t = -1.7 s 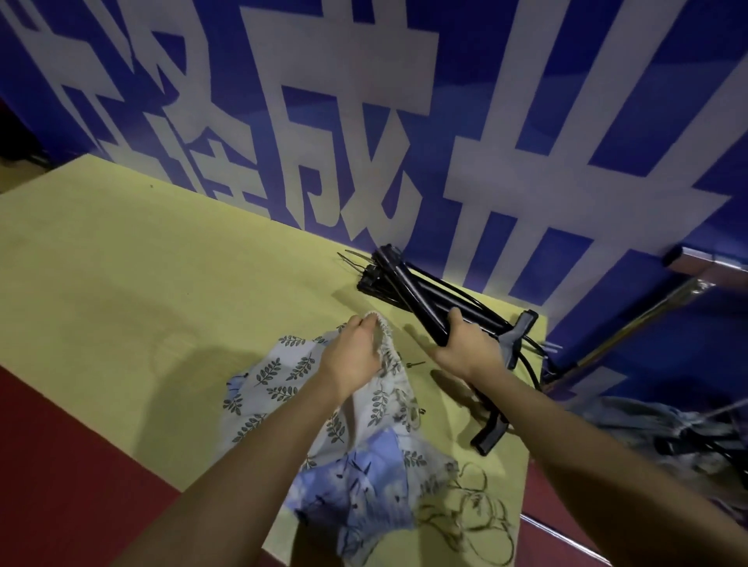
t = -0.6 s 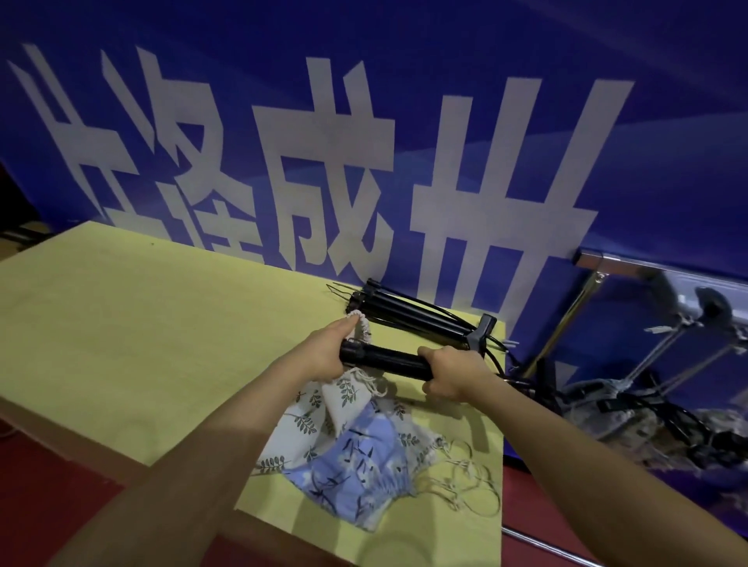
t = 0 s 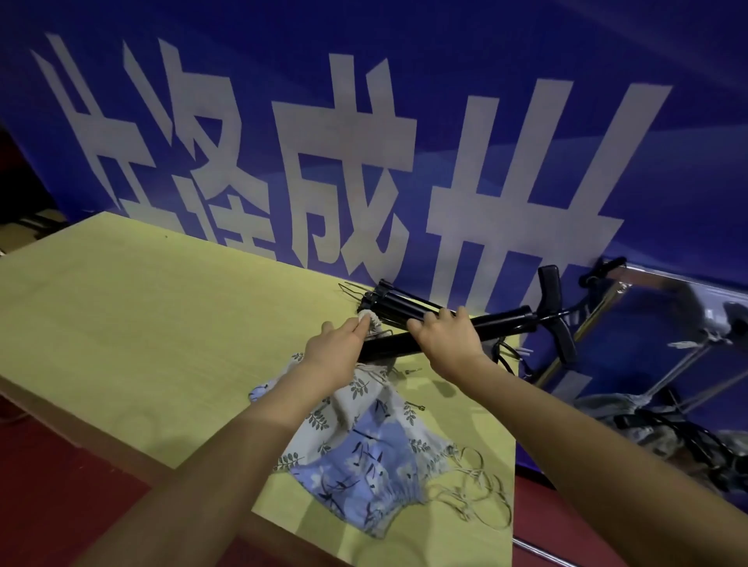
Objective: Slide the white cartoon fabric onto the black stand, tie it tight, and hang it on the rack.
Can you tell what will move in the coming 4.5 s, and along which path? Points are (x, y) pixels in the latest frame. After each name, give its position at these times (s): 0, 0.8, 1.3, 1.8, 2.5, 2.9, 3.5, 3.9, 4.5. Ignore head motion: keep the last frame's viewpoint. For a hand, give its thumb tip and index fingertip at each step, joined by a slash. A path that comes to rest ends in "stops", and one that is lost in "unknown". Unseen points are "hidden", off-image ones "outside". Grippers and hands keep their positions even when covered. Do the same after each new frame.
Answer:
black hand pump with T-handle: (450, 333) (390, 268) (354, 244) (376, 254) (382, 292) (363, 315) (371, 325) (375, 331) (382, 330)
white leaf-patterned drawstring bag: (333, 403) (324, 397) (326, 384) (349, 361) (358, 356) (362, 367) (371, 380) (373, 390) (380, 382)
left hand: (341, 355)/(366, 304) (366, 315)/(355, 306) (353, 303)/(339, 304) (349, 315)/(336, 292) (330, 324)/(328, 279) (330, 308)/(332, 254) (340, 310)/(370, 238) (346, 315)/(376, 240) (372, 302)/(383, 244)
right hand: (437, 341)/(419, 319) (396, 326)/(394, 316) (370, 324)/(361, 320) (352, 285)/(364, 262) (366, 301)/(383, 293) (359, 330)/(372, 310) (384, 323)/(384, 334) (359, 391)/(387, 350) (425, 345)/(411, 344)

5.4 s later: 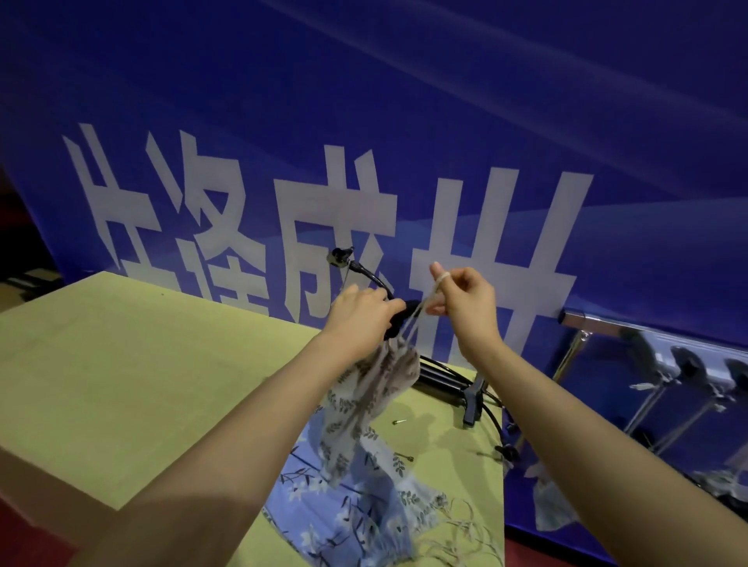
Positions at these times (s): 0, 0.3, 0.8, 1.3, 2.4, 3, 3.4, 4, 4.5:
black hand pump with T-handle: (376, 357) (365, 368) (357, 365) (347, 372) (341, 376) (364, 379) (488, 424) outside outside
white leaf-patterned drawstring bag: (365, 400) (354, 406) (347, 410) (340, 415) (335, 419) (374, 439) (534, 510) outside outside
left hand: (387, 310)/(400, 294) (371, 322)/(384, 302) (386, 322)/(358, 312) (365, 332)/(347, 320) (370, 335)/(343, 307) (390, 338)/(371, 328) (586, 385)/(531, 372) outside outside
right hand: (435, 262)/(439, 279) (423, 236)/(409, 255) (379, 243)/(370, 235) (383, 217)/(380, 210) (403, 189)/(418, 220) (501, 184)/(475, 199) outside/(732, 191) outside outside

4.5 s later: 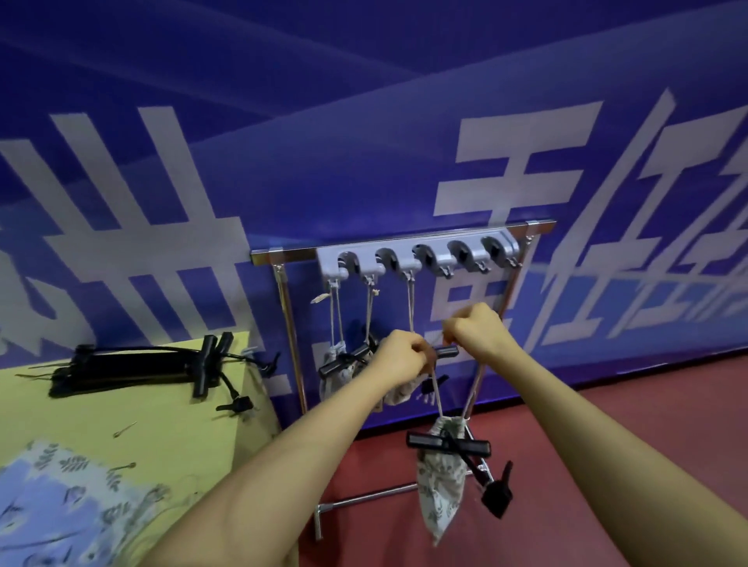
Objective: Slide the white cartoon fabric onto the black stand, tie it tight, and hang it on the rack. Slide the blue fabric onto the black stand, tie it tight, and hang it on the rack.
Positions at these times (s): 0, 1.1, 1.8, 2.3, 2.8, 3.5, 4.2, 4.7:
black hand pump with T-handle: (445, 462) (437, 363) (431, 359) (431, 359) (431, 359) (431, 359) (431, 359) hidden
white leaf-patterned drawstring bag: (441, 482) (425, 383) stops
blue floral drawstring bag: (41, 520) (41, 520) (41, 520) (41, 520) outside outside stops
left hand: (426, 354)/(430, 363) (437, 282)/(447, 287) (371, 291)/(374, 291) (186, 388)/(193, 386) (58, 532)/(63, 535) (52, 480)/(55, 475) (1, 513)/(38, 468) (17, 512)/(21, 455)
right hand: (449, 328)/(454, 342) (458, 270)/(463, 278) (395, 286)/(393, 288) (237, 368)/(235, 374) (125, 511)/(106, 495) (96, 454)/(73, 463) (88, 448)/(99, 453) (104, 433)/(106, 445)

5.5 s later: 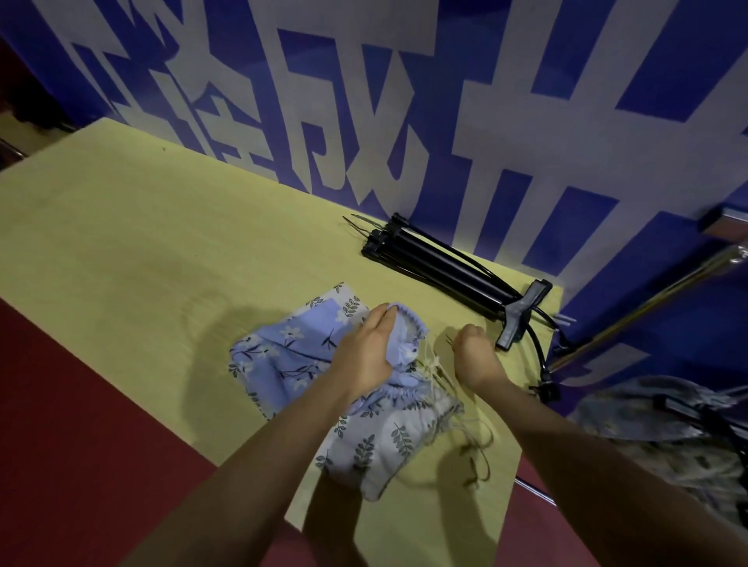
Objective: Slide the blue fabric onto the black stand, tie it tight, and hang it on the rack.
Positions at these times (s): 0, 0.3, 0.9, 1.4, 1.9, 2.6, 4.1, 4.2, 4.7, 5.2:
blue floral drawstring bag: (321, 357) (322, 356) (317, 349) (330, 337) (333, 333) (328, 342) (301, 368) (305, 367) (297, 363) (305, 366)
black hand pump with T-handle: (438, 274) (438, 274) (438, 274) (439, 271) (437, 266) (444, 263) (440, 292) (426, 283) (349, 218) (348, 229)
small metal inflation needle: (450, 340) (429, 326) hidden hidden hidden hidden hidden hidden hidden hidden
left hand: (383, 357)/(392, 303) (368, 359)/(389, 306) (352, 345)/(363, 285) (390, 287)/(378, 251) (378, 287)/(369, 252) (346, 316)/(340, 259) (383, 337)/(365, 305) (374, 321)/(355, 296) (336, 294)/(318, 287) (342, 300)/(322, 290)
right hand: (465, 345)/(461, 341) (435, 329)/(433, 333) (402, 313)/(400, 302) (450, 294)/(461, 269) (442, 282)/(454, 255) (449, 290)/(463, 273) (403, 315)/(398, 306) (393, 308)/(382, 293) (355, 325)/(366, 310) (411, 240)/(396, 237)

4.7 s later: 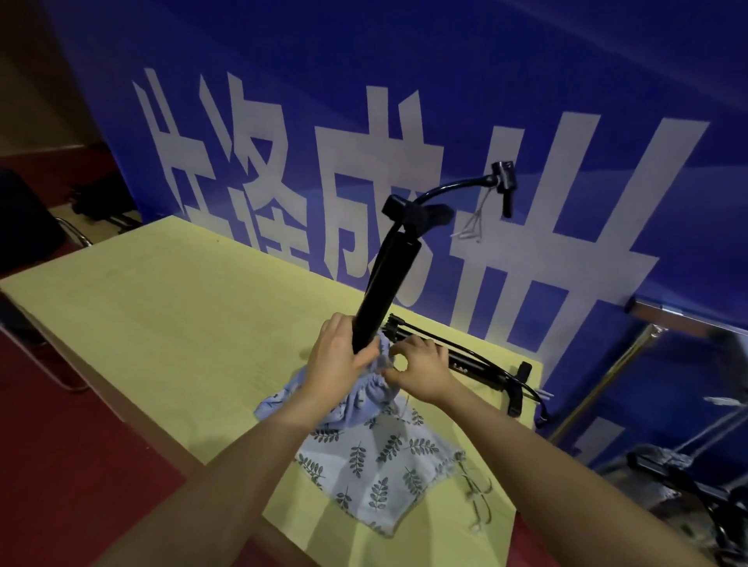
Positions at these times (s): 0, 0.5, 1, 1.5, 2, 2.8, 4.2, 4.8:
blue floral drawstring bag: (333, 395) (341, 395) (344, 400) (336, 385) (363, 394) (383, 386) (464, 383) outside
black hand pump with T-handle: (383, 286) (379, 296) (387, 324) (372, 330) (366, 335) (375, 327) (464, 324) (665, 465)
left hand: (374, 334)/(360, 330) (375, 342)/(360, 336) (374, 371)/(365, 323) (339, 334)/(341, 292) (332, 322)/(371, 284) (373, 313)/(375, 288) (510, 258)/(480, 265) outside
right hand: (382, 365)/(388, 357) (426, 300)/(416, 298) (399, 287)/(406, 288) (382, 291)/(394, 292) (363, 321)/(370, 298) (465, 187)/(450, 221) (637, 65)/(579, 98) outside

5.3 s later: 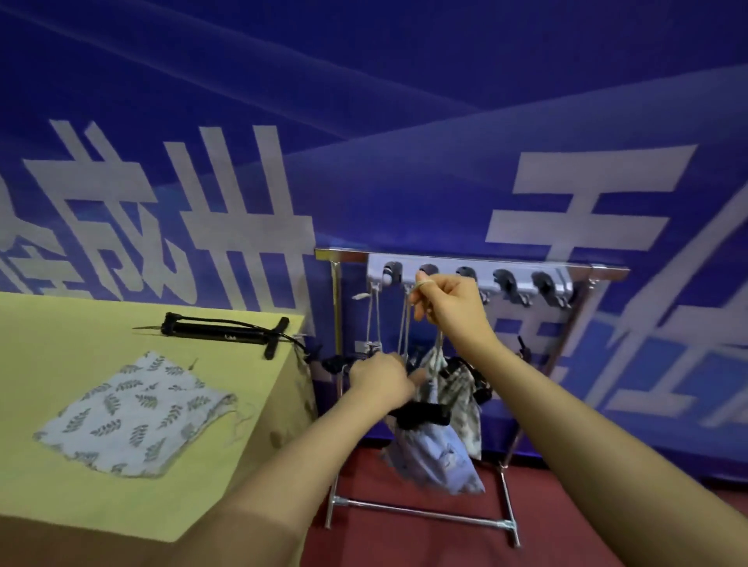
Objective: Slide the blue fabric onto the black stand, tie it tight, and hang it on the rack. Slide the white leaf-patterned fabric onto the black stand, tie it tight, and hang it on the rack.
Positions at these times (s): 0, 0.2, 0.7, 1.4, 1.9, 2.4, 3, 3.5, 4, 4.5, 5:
blue floral drawstring bag: (430, 454) (453, 464) (526, 431) (514, 394) (493, 400) (493, 400) (493, 400) hidden hidden hidden hidden
black hand pump with T-handle: (421, 421) (444, 440) (510, 423) (512, 387) (506, 384) (506, 384) (506, 384) hidden hidden hidden hidden
left hand: (427, 366)/(393, 370) (454, 375)/(429, 393) (517, 346)/(515, 356) (516, 307)/(522, 318) (496, 318)/(499, 325) (381, 333)/(383, 337) (185, 396)/(188, 392) (210, 414)/(198, 400) (155, 384)/(176, 372) (146, 372)/(165, 366) (147, 373)/(170, 362)
right hand: (422, 271)/(413, 305) (462, 297)/(455, 329) (529, 321)/(532, 343) (536, 306)/(539, 315) (522, 322)/(537, 335) (414, 329)/(414, 337) (238, 373)/(231, 376) (225, 399)/(216, 393) (200, 368)/(194, 373) (205, 356)/(192, 355) (209, 352)/(204, 357)

